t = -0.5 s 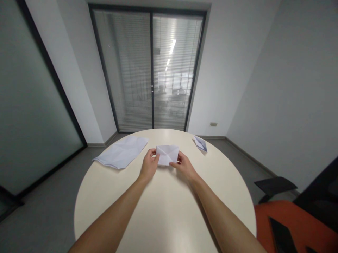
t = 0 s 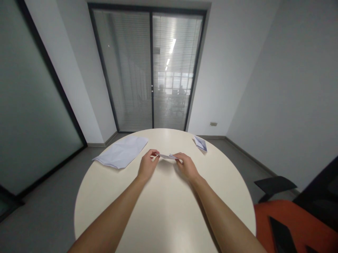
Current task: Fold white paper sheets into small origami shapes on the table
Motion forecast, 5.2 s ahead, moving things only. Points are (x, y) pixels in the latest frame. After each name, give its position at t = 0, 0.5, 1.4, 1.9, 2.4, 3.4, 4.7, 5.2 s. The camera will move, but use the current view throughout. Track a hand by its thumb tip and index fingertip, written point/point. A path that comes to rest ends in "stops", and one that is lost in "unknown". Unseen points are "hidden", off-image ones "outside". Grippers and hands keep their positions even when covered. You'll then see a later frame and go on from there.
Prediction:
white origami paper boat: (167, 157) (169, 167) (169, 165) (169, 162) stops
left hand: (159, 156)/(159, 154) (160, 170)/(166, 167) (164, 170)/(168, 167) (162, 166)/(165, 167) (161, 163)/(161, 165) (162, 165)/(163, 161) (164, 166)/(166, 166) (164, 164)/(165, 164)
right hand: (177, 161)/(169, 158) (180, 168)/(169, 166) (178, 168)/(170, 164) (178, 165)/(173, 165) (177, 162)/(177, 165) (171, 167)/(165, 160) (170, 167)/(166, 167) (171, 163)/(169, 164)

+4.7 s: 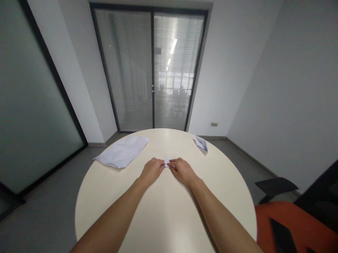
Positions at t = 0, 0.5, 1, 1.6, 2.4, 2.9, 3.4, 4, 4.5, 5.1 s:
left hand: (164, 166)/(166, 165) (165, 164)/(166, 164) (164, 161)/(165, 161) (160, 161)/(165, 158) (164, 160)/(165, 156) (164, 159)/(164, 154) (164, 158)/(164, 154) (161, 159)/(164, 153) (163, 158)/(166, 154) (165, 162)/(167, 153)
right hand: (170, 167)/(167, 167) (171, 163)/(169, 164) (176, 161)/(171, 159) (179, 162)/(174, 157) (171, 164)/(170, 160) (171, 162)/(169, 160) (172, 160)/(170, 159) (173, 161)/(167, 157) (175, 156)/(171, 154) (178, 155)/(174, 153)

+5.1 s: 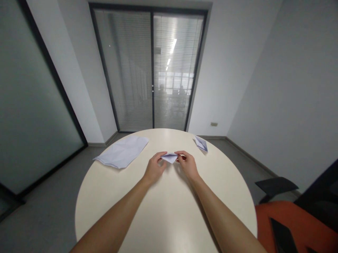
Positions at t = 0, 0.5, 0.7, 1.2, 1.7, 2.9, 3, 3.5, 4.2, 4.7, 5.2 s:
white origami paper boat: (170, 158) (169, 156) (169, 157) (168, 159) (168, 161) (170, 167) (169, 167) (169, 168) (169, 166) stops
left hand: (165, 162)/(168, 153) (165, 158)/(166, 156) (164, 158)/(165, 157) (168, 160)/(169, 159) (167, 161)/(168, 162) (168, 171)/(170, 170) (167, 170)/(170, 166) (170, 173)/(169, 165) (166, 170)/(169, 160) (166, 159)/(167, 156) (167, 159)/(168, 160)
right hand: (178, 155)/(174, 153) (173, 159)/(170, 154) (170, 159)/(169, 156) (170, 159)/(169, 158) (169, 160)/(168, 161) (173, 168)/(168, 163) (172, 169)/(167, 164) (171, 173)/(167, 167) (171, 171)/(170, 156) (171, 161)/(169, 155) (171, 159)/(169, 159)

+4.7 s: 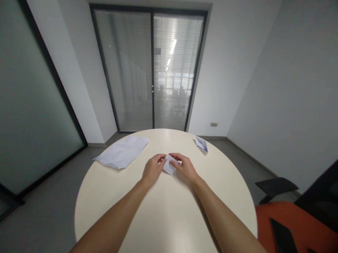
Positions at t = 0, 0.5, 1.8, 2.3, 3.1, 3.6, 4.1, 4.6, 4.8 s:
white origami paper boat: (169, 164) (169, 164) (167, 165) (166, 163) (165, 153) (166, 155) (167, 154) (168, 155) (169, 157)
left hand: (165, 159)/(167, 157) (167, 159)/(168, 161) (164, 158)/(166, 159) (160, 155)/(161, 155) (147, 149)/(148, 149) (149, 149)/(147, 149) (160, 153)/(156, 149) (162, 155)/(160, 153) (165, 157)/(162, 155)
right hand: (171, 161)/(168, 155) (171, 159)/(169, 159) (171, 158)/(169, 159) (175, 156)/(173, 156) (183, 151)/(182, 152) (184, 150)/(183, 151) (184, 150)/(185, 151) (175, 159)/(177, 148) (171, 163)/(172, 150)

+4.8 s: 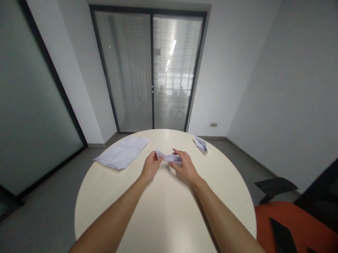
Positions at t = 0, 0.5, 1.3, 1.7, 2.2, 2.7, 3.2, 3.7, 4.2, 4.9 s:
left hand: (164, 157)/(162, 155) (165, 160)/(161, 151) (162, 158)/(161, 158) (164, 162)/(163, 158) (164, 165)/(165, 163) (161, 165)/(162, 164) (162, 165)/(163, 166) (167, 168)/(171, 166) (168, 172)/(172, 167) (168, 169)/(172, 169)
right hand: (170, 163)/(172, 150) (171, 162)/(172, 162) (175, 159)/(173, 155) (174, 160)/(173, 155) (172, 161)/(170, 158) (166, 168)/(167, 157) (168, 171)/(166, 163) (172, 167)/(172, 157) (174, 164)/(172, 159) (173, 168)/(174, 164)

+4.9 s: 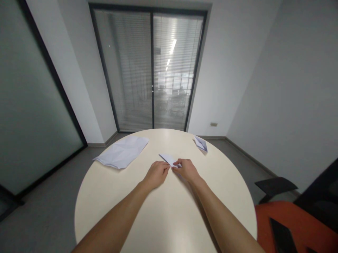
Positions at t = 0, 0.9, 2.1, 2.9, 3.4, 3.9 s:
white origami paper boat: (170, 160) (170, 158) (171, 158) (195, 141) (198, 137) (197, 141)
left hand: (168, 169)/(173, 169) (167, 168)/(171, 169) (165, 170)/(168, 164) stops
right hand: (174, 168)/(174, 164) (177, 164)/(176, 158) (183, 161)/(183, 158) (201, 147)/(203, 145) (200, 142)/(203, 141) (196, 148)/(201, 145)

